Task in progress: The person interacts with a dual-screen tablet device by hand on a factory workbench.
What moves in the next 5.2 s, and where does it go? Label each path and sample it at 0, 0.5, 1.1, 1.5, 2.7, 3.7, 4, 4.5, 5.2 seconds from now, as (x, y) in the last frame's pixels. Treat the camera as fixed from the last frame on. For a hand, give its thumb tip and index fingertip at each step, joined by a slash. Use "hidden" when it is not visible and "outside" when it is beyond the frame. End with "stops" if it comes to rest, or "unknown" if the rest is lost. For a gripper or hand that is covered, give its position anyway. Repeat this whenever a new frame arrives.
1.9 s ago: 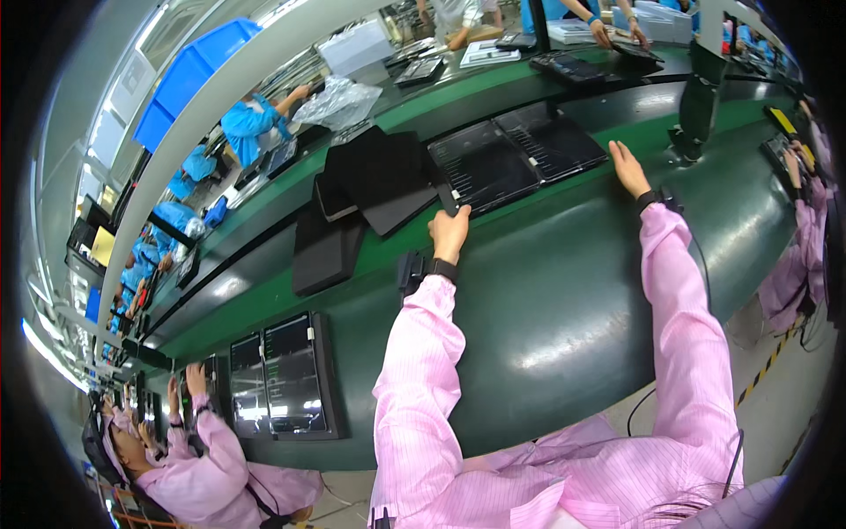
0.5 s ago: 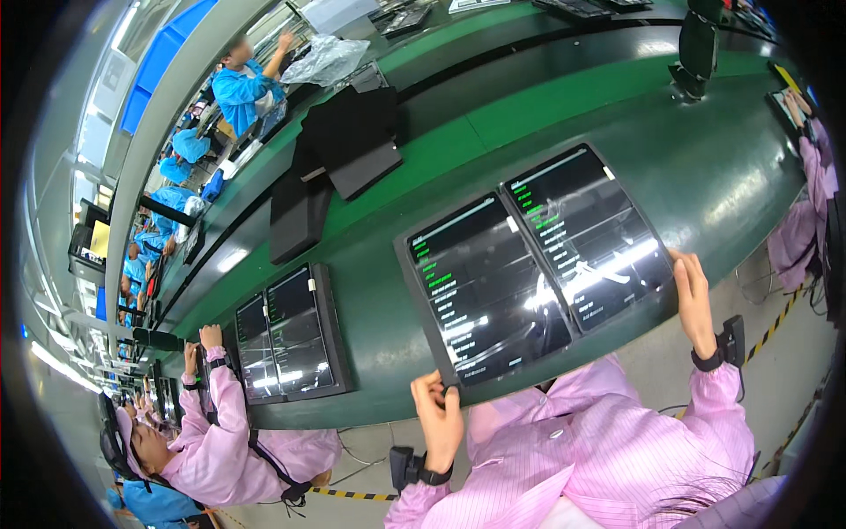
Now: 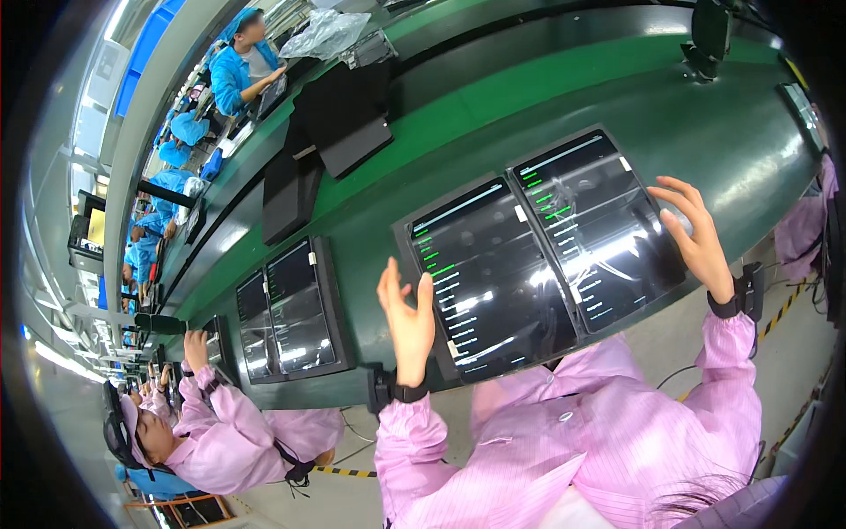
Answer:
left hand: (426, 278)/(392, 258) (432, 276)/(400, 253) (427, 270)/(403, 251) (444, 257)/(415, 229) (522, 234)/(505, 197) (549, 375)/(561, 328) (535, 385)/(541, 346) (481, 392)/(474, 360) (434, 283)/(438, 253)
right hand: (668, 212)/(657, 191) (630, 218)/(616, 187) (630, 214)/(617, 177) (555, 195)/(537, 167) (625, 172)/(614, 156) (659, 321)/(652, 294) (622, 342)/(612, 312) (616, 336)/(604, 304) (575, 221)/(553, 192)

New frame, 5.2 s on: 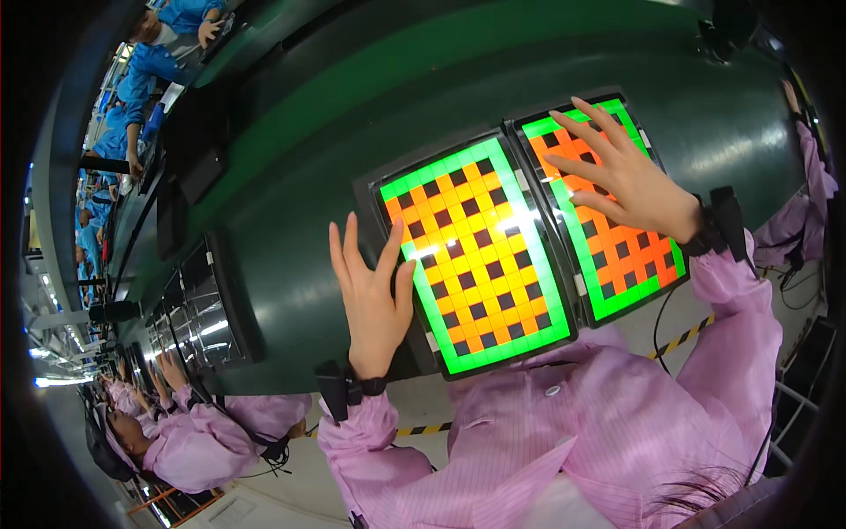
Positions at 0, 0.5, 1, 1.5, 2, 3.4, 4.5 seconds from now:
left hand: (397, 263)/(403, 226) (428, 256)/(420, 213) (491, 250)/(481, 200) (493, 259)/(479, 213) (440, 311)/(424, 271) (483, 354)/(452, 319) (425, 233)/(417, 198)
right hand: (578, 196)/(554, 157) (578, 190)/(555, 152) (607, 201)/(596, 157) (636, 205)/(634, 161) (593, 252)/(586, 207) (601, 316)/(599, 277) (580, 177)/(565, 140)

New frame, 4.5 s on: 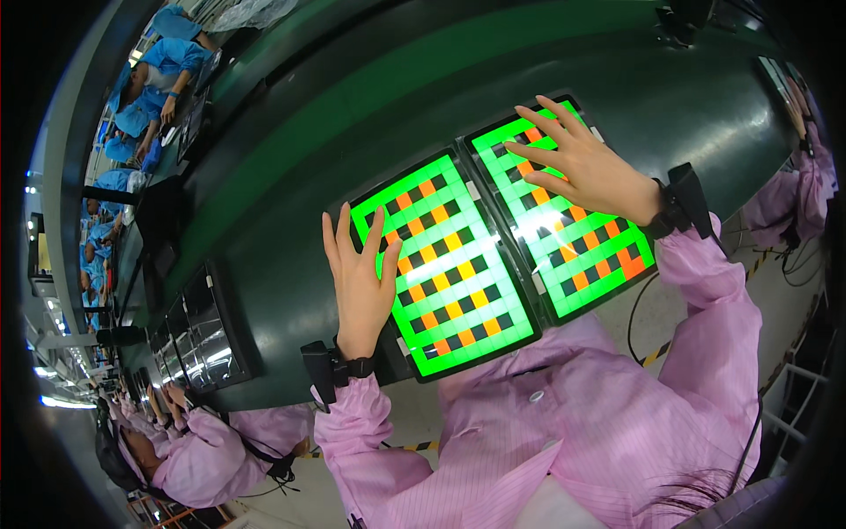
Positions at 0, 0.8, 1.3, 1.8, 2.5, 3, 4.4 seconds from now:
left hand: (392, 245)/(383, 214) (418, 231)/(406, 194) (468, 378)/(468, 333) (440, 248)/(439, 213) (486, 370)/(493, 326) (393, 318)/(387, 276) (398, 289)/(382, 258)
right hand: (532, 179)/(515, 146) (555, 168)/(534, 133) (629, 292)/(609, 252) (596, 188)/(578, 162) (650, 294)/(635, 263) (608, 217)/(592, 186) (600, 220)/(587, 185)

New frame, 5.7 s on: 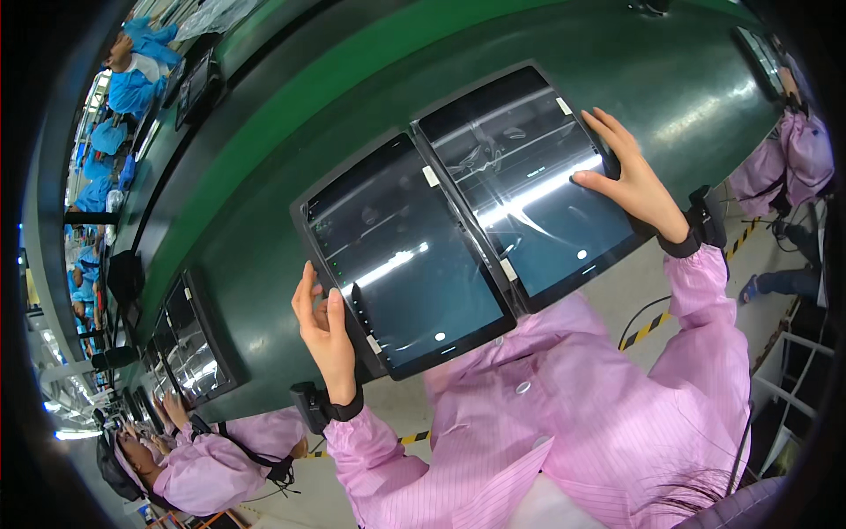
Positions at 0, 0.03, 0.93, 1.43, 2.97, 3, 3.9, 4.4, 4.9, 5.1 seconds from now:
left hand: (334, 292)/(310, 264) (333, 293)/(310, 265) (330, 292)/(306, 267) (336, 293)/(308, 269) (366, 313)/(312, 288) (364, 319)/(315, 294) (398, 357)/(338, 314) (392, 353)/(334, 315) (386, 356)/(330, 320) (371, 353)/(329, 324)

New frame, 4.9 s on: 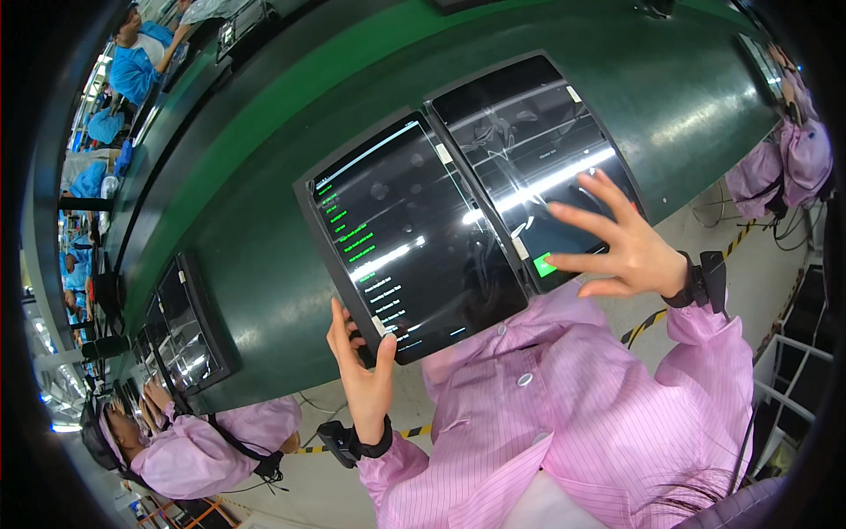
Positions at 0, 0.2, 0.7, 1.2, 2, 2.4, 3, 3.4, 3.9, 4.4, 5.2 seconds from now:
black tray with two tablets: (481, 197) (481, 197) (404, 250) (313, 277) (286, 312) (208, 356) (168, 351) (167, 356) (134, 344) stops
black tray with two tablets: hidden hidden outside outside outside outside outside outside outside outside (461, 184)
left hand: (392, 339)/(334, 301) (376, 336)/(332, 305) (317, 336)/(302, 322) (233, 354)/(258, 353) (228, 355)/(258, 340) (176, 381)/(211, 373) (145, 384)/(164, 386) (129, 361)/(138, 374) (272, 75)/(279, 105) (276, 57)/(304, 79) (344, 320)/(336, 303)
right hand: (579, 301)/(560, 260) (607, 181)/(602, 131) (589, 166)/(549, 129) (414, 176)/(407, 163) (402, 170)/(396, 173) (294, 205)/(313, 192) (175, 313)/(199, 282) (189, 341)/(212, 303) (285, 206)/(282, 176) outside (657, 181)/(643, 146)

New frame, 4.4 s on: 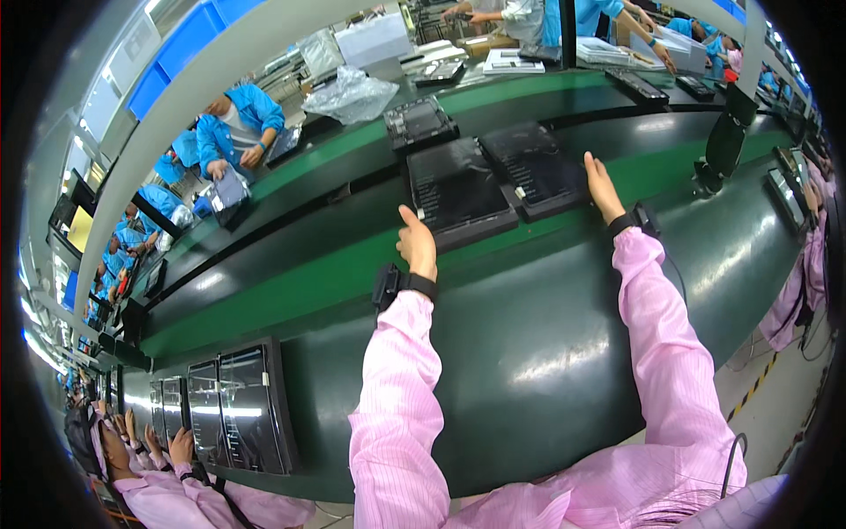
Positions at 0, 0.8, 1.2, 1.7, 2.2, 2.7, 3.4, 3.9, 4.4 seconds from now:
black tray with two tablets: (500, 179) (538, 359) stops
left hand: (399, 205)/(411, 228) (422, 442)/(413, 428) (435, 363)/(393, 346) (405, 308)/(407, 302) (400, 332)/(390, 312) (430, 344)/(415, 320) (496, 329)/(490, 296) (509, 382)/(507, 343) (527, 466)/(534, 425)
right hand: (587, 152)/(594, 157) (675, 352)/(669, 324) (634, 311)/(620, 283) (621, 319)/(604, 300) (604, 300)/(592, 269) (549, 305)/(535, 281) (609, 278)/(598, 259) (630, 334)/(619, 314) (649, 403)/(640, 382)

